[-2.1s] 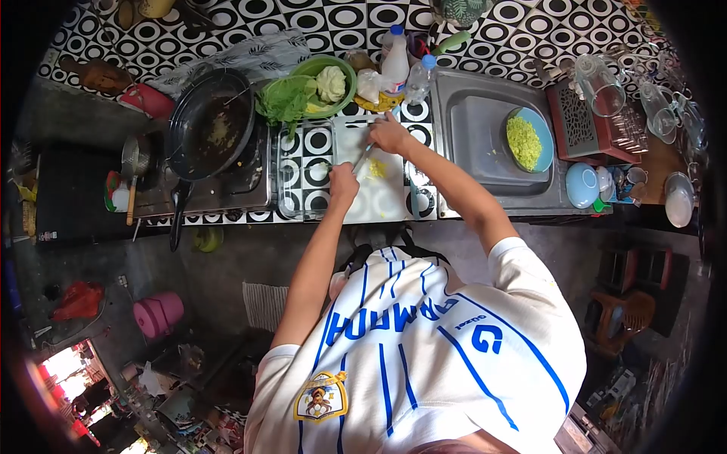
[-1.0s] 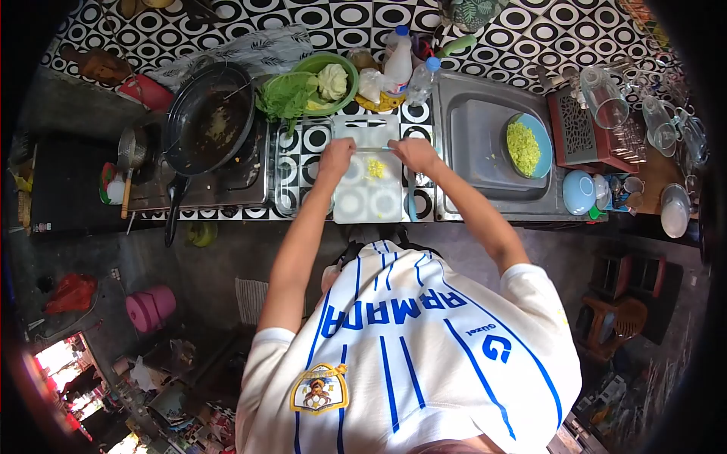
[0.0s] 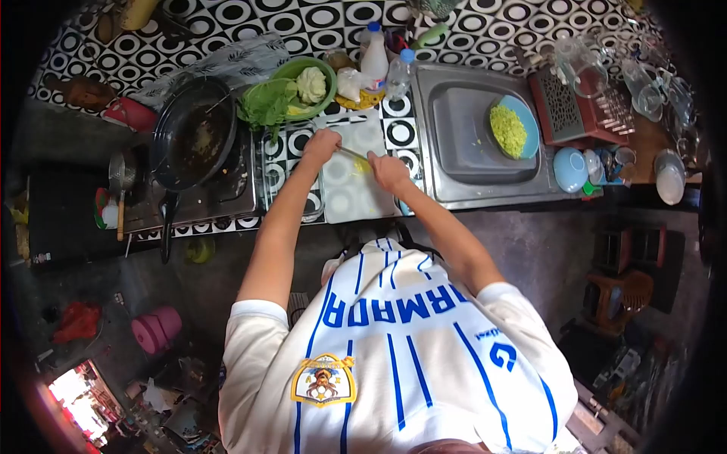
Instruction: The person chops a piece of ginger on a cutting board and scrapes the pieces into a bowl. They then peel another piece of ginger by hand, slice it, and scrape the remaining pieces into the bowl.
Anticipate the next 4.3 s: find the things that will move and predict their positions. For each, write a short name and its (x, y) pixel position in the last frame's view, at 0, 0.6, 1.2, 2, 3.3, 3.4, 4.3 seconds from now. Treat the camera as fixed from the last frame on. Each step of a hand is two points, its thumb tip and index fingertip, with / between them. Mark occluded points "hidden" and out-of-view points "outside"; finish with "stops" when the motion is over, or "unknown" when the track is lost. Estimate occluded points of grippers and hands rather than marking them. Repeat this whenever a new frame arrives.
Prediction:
cleaver with light blue handle: (359, 157) (365, 151) (362, 150) (360, 162) (354, 170) stops
right hand: (380, 169)/(376, 160) (381, 157)/(380, 153) (376, 152)/(377, 150) (377, 175)/(376, 168) (359, 190)/(363, 182) stops

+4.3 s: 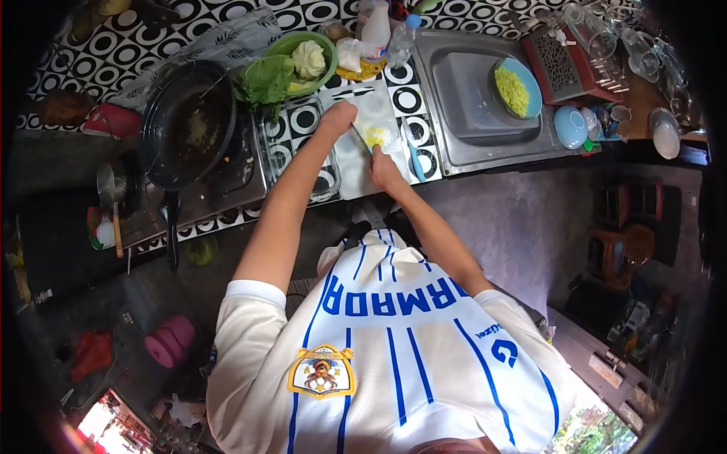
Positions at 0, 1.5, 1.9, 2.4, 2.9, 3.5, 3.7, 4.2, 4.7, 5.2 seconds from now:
cleaver with light blue handle: (365, 144) (362, 149) (365, 149) (372, 147) (379, 142) (386, 127) (386, 130) (379, 118) (376, 122) (374, 133)
right hand: (372, 161)/(376, 155) (365, 165)/(370, 159) (369, 163)/(375, 158) (383, 155)/(386, 149) (384, 148)/(389, 144) (398, 128)/(398, 127) (393, 132)/(400, 129) (384, 120)/(393, 116) (386, 125)/(391, 124) (385, 134)/(391, 133)

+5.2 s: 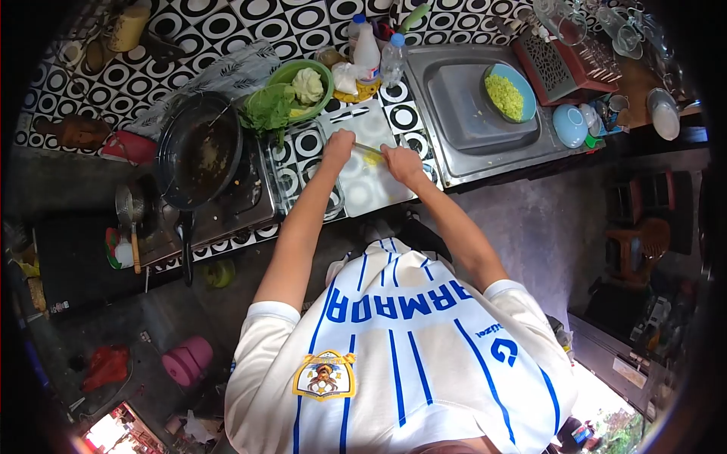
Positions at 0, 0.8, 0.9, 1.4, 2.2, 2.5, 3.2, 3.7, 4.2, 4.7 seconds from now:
cleaver with light blue handle: (374, 151) (391, 166) (392, 163) (407, 162) (489, 162) (501, 130) (516, 97) (532, 104) (531, 120) (527, 119)
white plastic cutting board: (366, 157) (363, 156) (364, 157) (377, 162) (472, 127) (483, 113) (491, 104) (491, 97) (495, 87) (483, 89)
small heap of chopped ginger: (373, 158) (373, 158) (373, 158) (387, 160) (490, 126) (507, 116) (521, 92) hidden hidden hidden
left hand: (350, 146)/(350, 144) (385, 211)/(356, 194) (380, 210)/(353, 195) (371, 199)/(354, 194) (460, 176)/(453, 159) (476, 160)/(469, 143) (483, 143)/(476, 127) (484, 134)/(477, 120) (490, 124)/(482, 108) (479, 124)/(470, 109)
right hand: (383, 151)/(389, 150) (402, 179)/(406, 181) (402, 178)/(405, 184) (412, 170)/(413, 170) (502, 176)/(496, 164) (513, 146)/(508, 134) (523, 110)/(520, 104) (540, 116)/(536, 108) (542, 139)/(538, 130) (539, 134)/(534, 125)

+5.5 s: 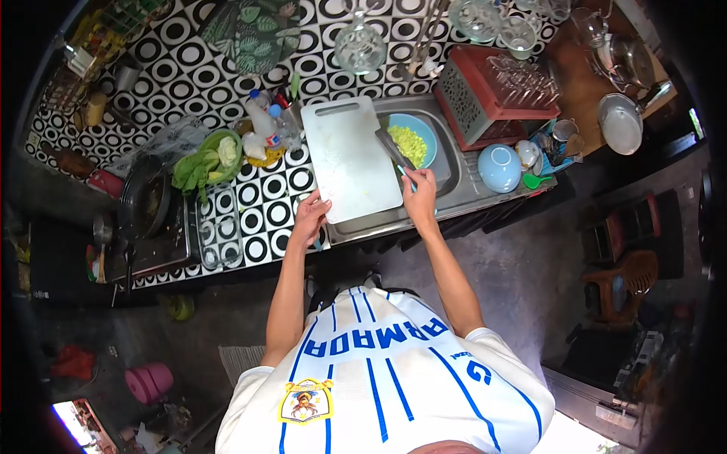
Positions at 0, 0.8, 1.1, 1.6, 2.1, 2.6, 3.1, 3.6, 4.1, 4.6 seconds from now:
cleaver with light blue handle: (399, 157) (285, 214) (271, 213) (250, 212) (307, 184) (384, 161) (385, 161) (384, 161) (387, 161) (356, 179)
white plastic cutting board: (351, 159) (277, 212) stops
left hand: (330, 203)/(330, 188) (264, 252)/(261, 240) (266, 243)/(261, 234) (252, 214)/(254, 208) (304, 173)/(306, 162) (383, 151)/(379, 142) (384, 154)/(380, 145) (383, 152)/(380, 144) (383, 154)/(378, 146) (351, 173)/(343, 165)
right hand: (407, 179)/(408, 170) (296, 228)/(294, 219) (281, 230)/(279, 221) (258, 231)/(257, 223) (315, 195)/(315, 181) (400, 158)/(392, 148) (419, 143)/(408, 141) (419, 143)/(412, 145) (422, 143)/(412, 147) (363, 196)/(362, 194)

